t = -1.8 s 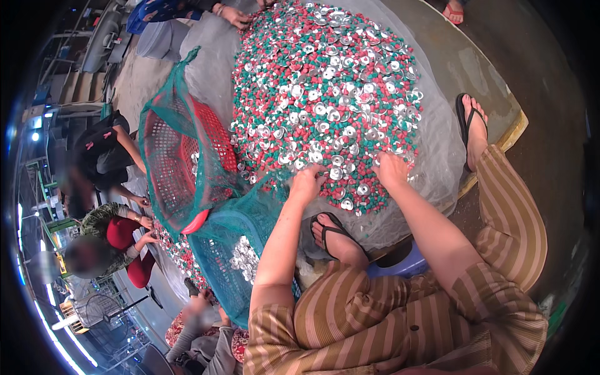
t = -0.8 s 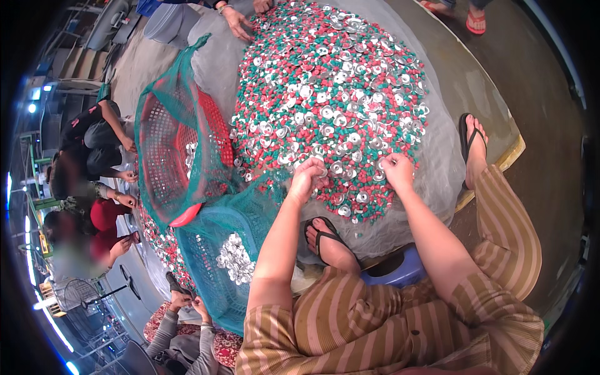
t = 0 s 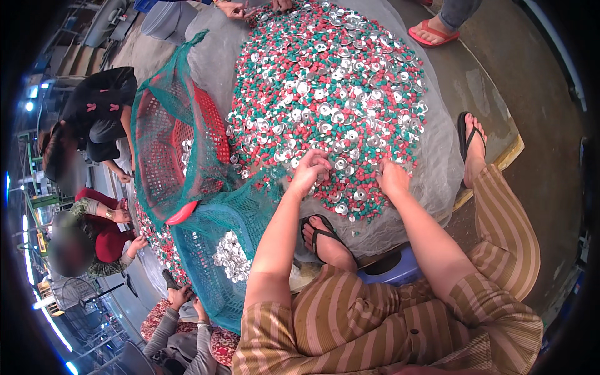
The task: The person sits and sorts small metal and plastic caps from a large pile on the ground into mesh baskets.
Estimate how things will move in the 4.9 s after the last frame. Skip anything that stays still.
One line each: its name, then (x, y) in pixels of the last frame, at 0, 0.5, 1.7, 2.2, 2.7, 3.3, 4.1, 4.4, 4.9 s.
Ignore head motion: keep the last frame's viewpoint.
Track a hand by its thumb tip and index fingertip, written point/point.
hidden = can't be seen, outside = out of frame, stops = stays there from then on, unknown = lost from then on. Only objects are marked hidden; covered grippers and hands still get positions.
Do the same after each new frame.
handful of silver metal caps: hidden hidden hidden (299, 185) (303, 181) (337, 201) (330, 171) (200, 196) hidden
handful of silver metal caps: hidden hidden hidden (414, 157) (402, 159) (399, 163) (401, 158) (392, 164) (347, 173)
left hand: (327, 167)/(326, 159) (324, 178)/(324, 174) (250, 197)/(239, 185) (309, 190)/(300, 189) (309, 185)/(304, 184) (341, 207)/(337, 200) (334, 174)/(332, 164) (207, 196)/(202, 189) (284, 176)/(305, 173)
right hand: (379, 177)/(383, 170) (360, 188)/(359, 181) (371, 167)/(374, 166) (409, 159)/(412, 155) (401, 163)/(406, 155) (396, 164)/(401, 157) (393, 160)/(396, 154) (394, 172)/(398, 157) (342, 177)/(347, 170)

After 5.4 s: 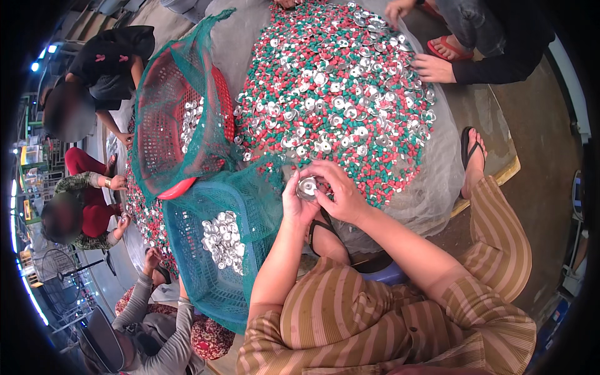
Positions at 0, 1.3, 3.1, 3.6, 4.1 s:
handful of silver metal caps: hidden hidden (365, 173) (352, 179) (361, 171)
left hand: (294, 172)/(307, 169) (314, 191)/(312, 178) (331, 179)/(328, 174) (334, 186)/(330, 180) (337, 192)/(337, 183)
right hand: (319, 193)/(314, 171) (374, 178)/(376, 168) (364, 173)/(366, 171) (360, 181)/(355, 175) (362, 170)/(355, 162)

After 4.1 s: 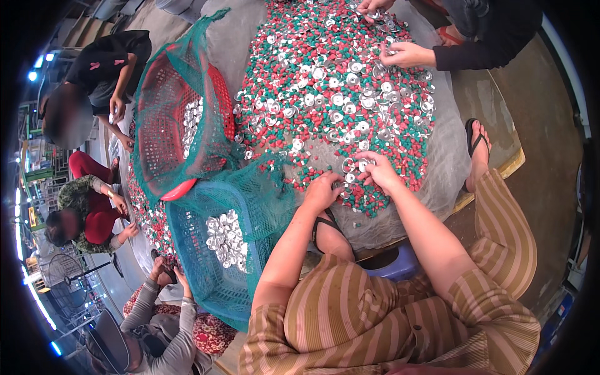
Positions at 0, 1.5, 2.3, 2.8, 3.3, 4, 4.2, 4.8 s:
handful of silver metal caps: (364, 166) (344, 177) (311, 183) (215, 237) hidden hidden hidden hidden
left hand: (340, 187)/(340, 179) (336, 179)/(338, 169) (289, 171)/(307, 168) (171, 228)/(176, 221) (302, 157)/(301, 146) (319, 174)/(322, 168) (330, 175)/(332, 166) (305, 179)/(303, 175)
right hand: (364, 165)/(357, 157) (351, 171)/(345, 169) (345, 146)/(341, 146) (386, 158)/(381, 144) (368, 158)/(365, 148) (374, 161)/(375, 160) (366, 166)/(361, 159) (359, 176)/(363, 170)

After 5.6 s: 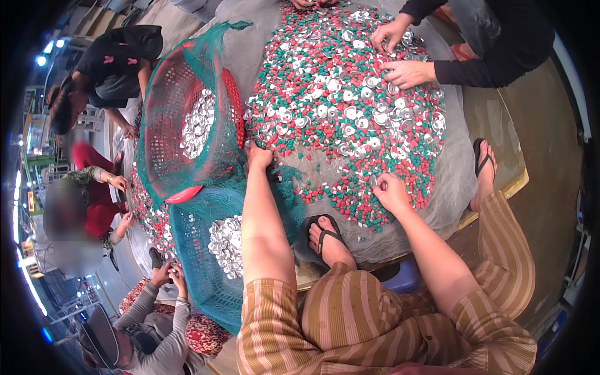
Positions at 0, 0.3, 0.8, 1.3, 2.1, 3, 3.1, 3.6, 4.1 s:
large handful of silver metal caps: (382, 185) (401, 175) (408, 170) (405, 171) (408, 174) (401, 185) (388, 181) (401, 180) (407, 179)
handful of silver metal caps: hidden hidden hidden hidden (324, 167) (356, 175) (360, 175) (347, 177) hidden
left hand: (277, 148)/(258, 136) (317, 157)/(313, 138) (326, 142)/(314, 122) (351, 188)/(356, 173) (332, 167)/(328, 163) (363, 177)/(360, 172) (366, 182)/(364, 172) (354, 185)/(353, 178) (366, 199)/(365, 186)
right hand: (378, 186)/(382, 185) (397, 171)/(400, 176) (408, 171)/(411, 176) (405, 173)/(409, 159) (399, 175)/(412, 168) (393, 175)/(393, 173) (381, 187)/(385, 179) (397, 179)/(402, 178) (401, 176)/(396, 169)

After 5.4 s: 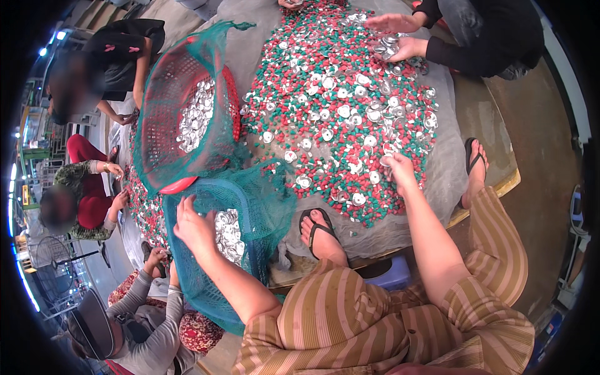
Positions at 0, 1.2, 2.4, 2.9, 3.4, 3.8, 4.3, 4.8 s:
large handful of silver metal caps: (388, 169) (385, 171) (379, 179) (344, 171) (332, 173) (324, 177) (198, 224) hidden
left hand: (208, 204)/(198, 196) (336, 197)/(331, 191) (319, 176)/(316, 172) (341, 178)/(342, 164) (347, 183)/(346, 170) (308, 174)/(328, 164) (176, 220)/(187, 207) (230, 169)/(225, 164)
right hand: (384, 159)/(385, 162) (379, 175)/(382, 167) (375, 168)/(379, 165) (345, 174)/(350, 166) (323, 182)/(334, 169) (319, 183)/(329, 163) (374, 162)/(375, 147) (369, 181)/(372, 174)

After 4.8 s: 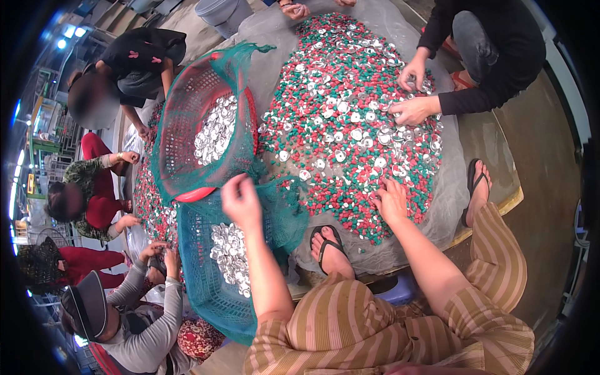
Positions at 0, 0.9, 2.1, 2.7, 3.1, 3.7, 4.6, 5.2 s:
handful of silver metal caps: hidden hidden (396, 186) (402, 187) (405, 187) (394, 191) (377, 198) (394, 193)
handful of silver metal caps: hidden hidden hidden (345, 134) (376, 188) (371, 190) (325, 187) (335, 191)
left hand: (243, 185)/(239, 181) (314, 171)/(313, 162) (284, 164)/(282, 157) (352, 139)/(349, 135) (378, 197)/(378, 192) (374, 197)/(373, 191) (338, 190)/(334, 185) (343, 197)/(338, 188)
right hand: (374, 201)/(377, 194) (378, 190)/(379, 178) (389, 189)/(394, 189) (400, 184)/(403, 184) (403, 183)/(407, 183) (390, 196)/(394, 188) (372, 205)/(377, 196) (391, 186)/(392, 184)

